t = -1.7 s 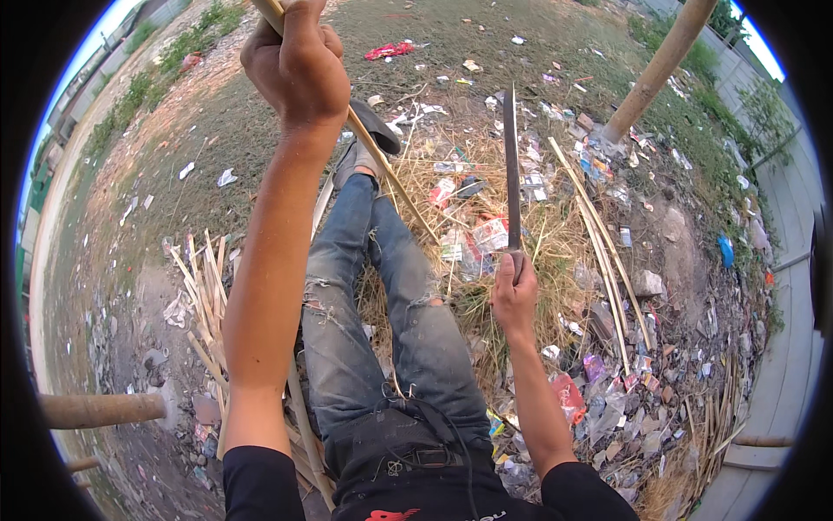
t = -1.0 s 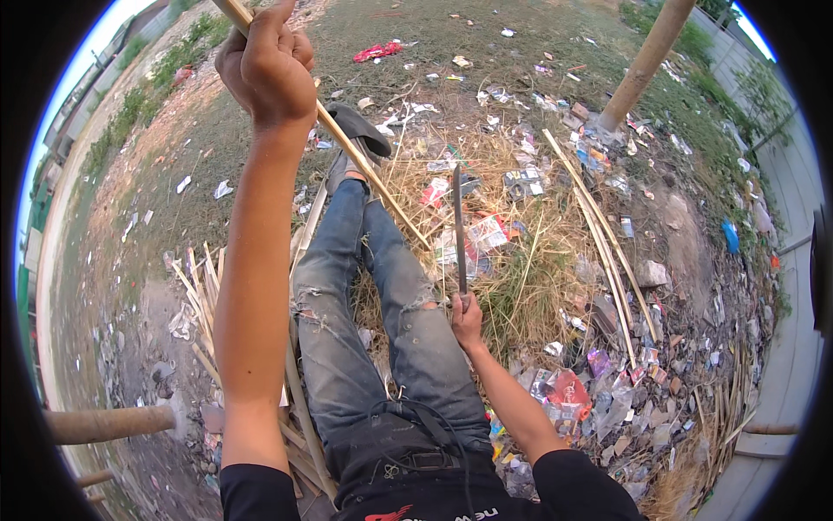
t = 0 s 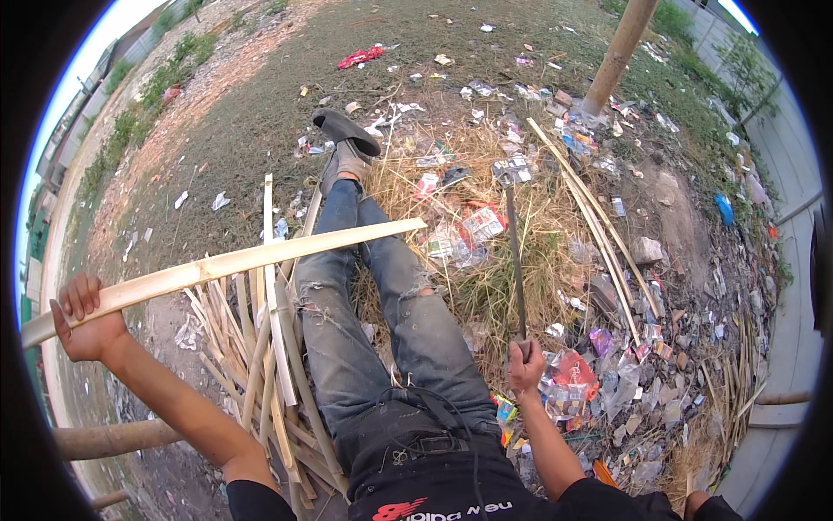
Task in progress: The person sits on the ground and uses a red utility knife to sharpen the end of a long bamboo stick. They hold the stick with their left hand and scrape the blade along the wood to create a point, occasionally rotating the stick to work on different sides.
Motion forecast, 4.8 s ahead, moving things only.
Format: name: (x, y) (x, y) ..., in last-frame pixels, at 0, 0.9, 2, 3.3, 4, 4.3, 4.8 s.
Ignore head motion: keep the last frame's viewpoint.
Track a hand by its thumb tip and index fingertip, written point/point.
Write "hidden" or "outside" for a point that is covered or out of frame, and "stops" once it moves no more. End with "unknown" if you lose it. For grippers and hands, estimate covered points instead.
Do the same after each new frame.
long split bamboo stick: (215, 267) (365, 344) (365, 344) (365, 346) (369, 296) (370, 319) (354, 286)
long dark machete: (517, 267) (510, 474) stops
red utility knife: hidden hidden hidden (448, 285) (375, 341) (477, 205) (367, 322)
left hand: (58, 303)/(68, 314) (305, 410)/(311, 418) (420, 511)/outside (343, 384)/(325, 373) (352, 349)/(336, 335) (348, 378)/(331, 361) (343, 347)/(320, 331)
right hand: (513, 344)/(515, 345) (503, 388)/(511, 379) (486, 392)/(498, 385) (463, 286)/(443, 294) (369, 352)/(402, 351) (469, 205)/(482, 233) (363, 332)/(387, 326)

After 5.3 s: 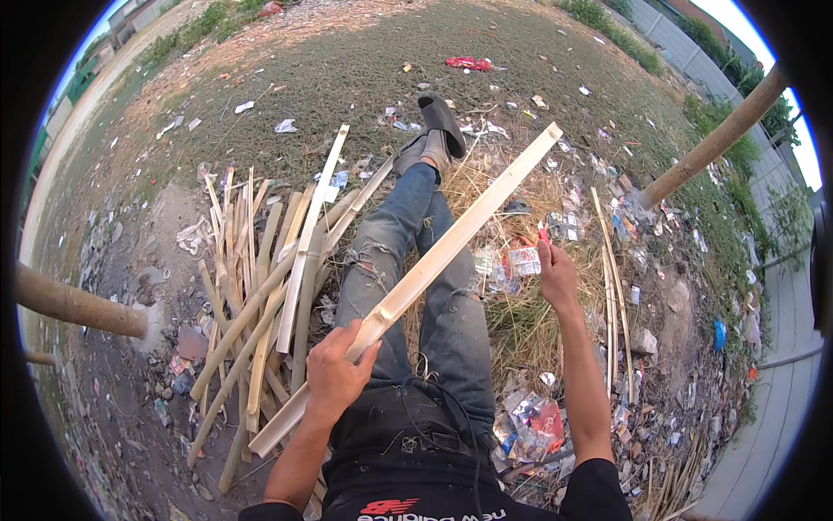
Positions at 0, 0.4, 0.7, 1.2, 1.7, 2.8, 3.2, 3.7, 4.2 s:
long split bamboo stick: (406, 292) (420, 271) (408, 273) (409, 334) (430, 285) (402, 344) (394, 339) (365, 341) (389, 315)
red utility knife: (544, 241) (427, 303) (433, 287) (614, 236) (437, 299) (561, 243) (559, 240) (608, 253) (579, 227)
left hand: (375, 347)/(359, 322) (398, 318)/(384, 301) (387, 320)/(375, 305) (341, 390)/(345, 376) (392, 332)/(399, 319) (349, 385)/(352, 366) (338, 385)/(342, 363) (292, 401)/(301, 387) (314, 383)/(314, 361)
right hand: (541, 242)/(541, 259) (423, 311)/(438, 314) (425, 291)/(443, 292) (610, 230)/(600, 255) (431, 306)/(444, 314) (558, 239)/(558, 261) (558, 236)/(561, 254) (604, 249)/(601, 267) (570, 220)/(564, 236)

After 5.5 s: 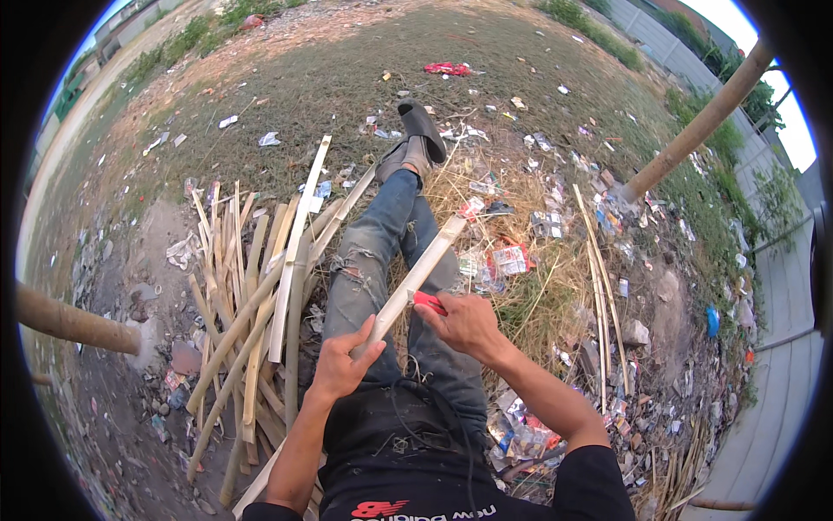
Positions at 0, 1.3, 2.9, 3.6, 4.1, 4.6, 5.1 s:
long split bamboo stick: (358, 354) (349, 356) (356, 349) (403, 313) (408, 299) (391, 306) (392, 303)
red utility knife: (428, 302) (469, 262) (452, 277) (538, 246) (428, 299) (406, 312) (433, 279)
left hand: (382, 346)/(371, 319) (362, 359)/(354, 334) (375, 347)/(379, 318) (318, 370)/(312, 368) (355, 353)/(347, 358) (359, 350)/(352, 354) (352, 356)/(346, 357)
right hand: (424, 302)/(444, 304) (458, 266)/(472, 281) (426, 271)/(428, 291) (533, 227)/(524, 240) (404, 297)/(412, 309) (398, 318)/(420, 325) (418, 286)/(435, 299)

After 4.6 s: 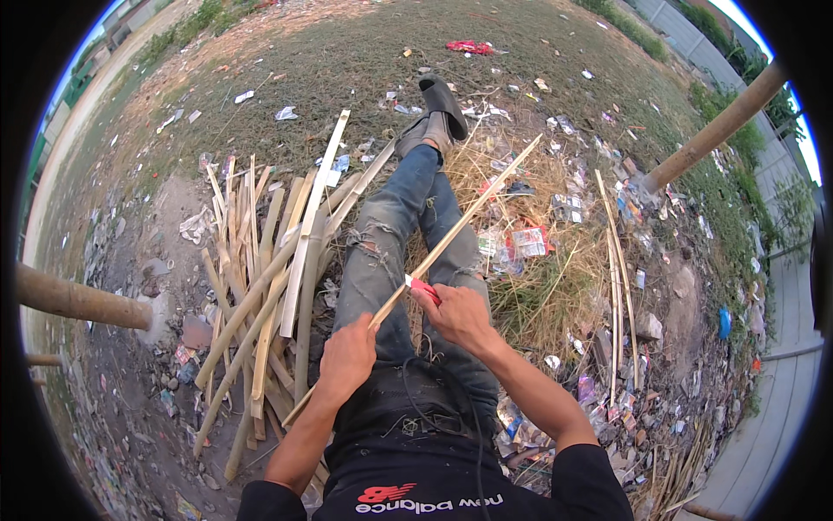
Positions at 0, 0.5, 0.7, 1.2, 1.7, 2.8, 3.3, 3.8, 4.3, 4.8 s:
long split bamboo stick: (407, 284) (408, 281) (408, 278) (397, 307) (417, 298) (444, 236) (416, 246) (409, 262) (395, 314) (422, 285)
red utility knife: (423, 290) (452, 258) (442, 266) (531, 218) (521, 236) (462, 245) (410, 294) (421, 276) (598, 218) (527, 204)
left hand: (373, 328)/(366, 332) (366, 333)/(360, 335) (364, 332)/(358, 331) (328, 361)/(326, 355) (375, 356)/(370, 354) (382, 313)/(373, 301) (380, 306)/(375, 295) (376, 318)/(369, 312) (323, 382)/(323, 375) (370, 349)/(376, 351)
right hand: (414, 296)/(437, 305) (436, 265)/(453, 279) (432, 275)/(454, 287) (529, 215)/(535, 242) (518, 237)/(519, 248) (433, 246)/(434, 246) (402, 301)/(427, 301) (416, 287)/(440, 290) (595, 206)/(586, 232) (528, 205)/(521, 210)

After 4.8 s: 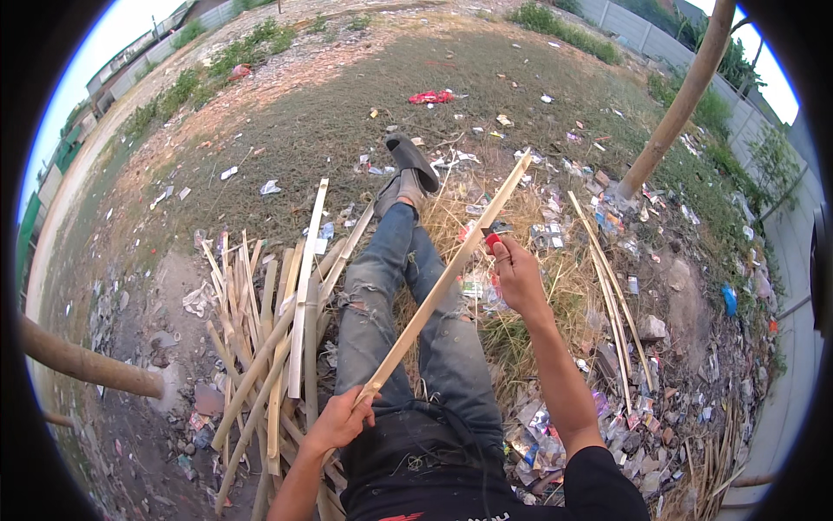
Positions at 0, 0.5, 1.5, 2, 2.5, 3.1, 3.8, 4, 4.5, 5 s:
long split bamboo stick: (410, 333) (419, 315) (415, 314) (410, 312) (412, 318) (405, 311) (412, 306) (407, 313) (399, 375) (390, 320)
red utility knife: (493, 242) (488, 245) (425, 311) (408, 333) (408, 345) (478, 288) (425, 302) (450, 267) (582, 223) (524, 250)
left hand: (370, 398)/(377, 399) (366, 394)/(369, 396) (384, 375)/(385, 379) (389, 362)/(391, 367) (391, 362)/(394, 365) (384, 357)/(391, 365) (391, 347)/(385, 356) (378, 362)/(370, 370) (323, 429)/(320, 430) (358, 377)/(364, 391)
right hand: (493, 243)/(490, 249) (479, 241)/(482, 252) (423, 299)/(427, 304) (402, 326)/(407, 329) (398, 339)/(422, 368) (476, 292)/(483, 300) (417, 305)/(435, 304) (444, 269)/(459, 274) (572, 218)/(576, 238) (511, 238)/(507, 247)

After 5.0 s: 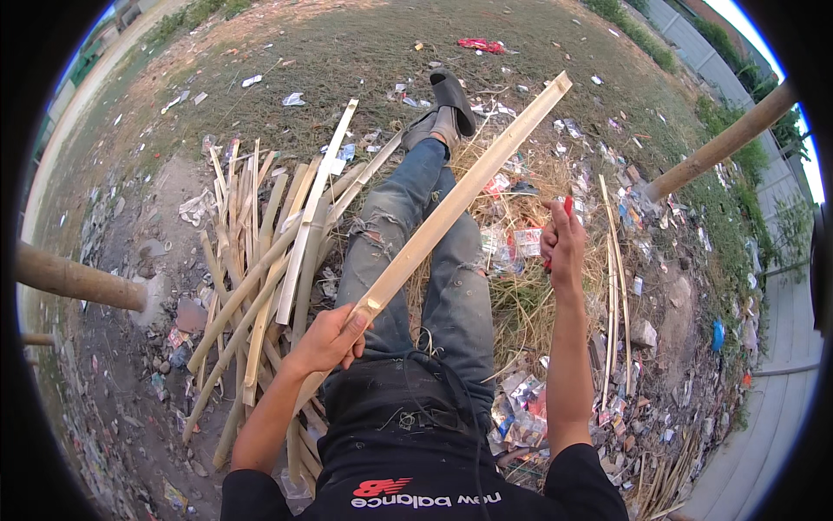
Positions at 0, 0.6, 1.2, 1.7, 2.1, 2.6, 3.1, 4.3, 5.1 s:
long split bamboo stick: (410, 258) (434, 252) (418, 269) (393, 326) (391, 265) (424, 252) (421, 286) (425, 261) (384, 314)
red utility knife: (565, 219) (474, 239) (452, 244) (611, 228) (586, 221) (428, 295) (543, 214) (437, 301) (633, 243)
left hand: (364, 314)/(365, 330) (404, 313)/(389, 289) (385, 323)/(371, 297) (300, 385)/(289, 363) (350, 340)/(337, 326) (402, 307)/(386, 291) (384, 350)/(368, 332) (393, 324)/(376, 311) (309, 403)/(303, 388)
right hand: (556, 203)/(546, 211) (443, 235)/(451, 234) (447, 244)/(461, 258) (604, 210)/(594, 236) (583, 219)/(577, 237) (419, 300)/(437, 300) (527, 212)/(526, 237) (430, 308)/(445, 310) (632, 234)/(621, 252)

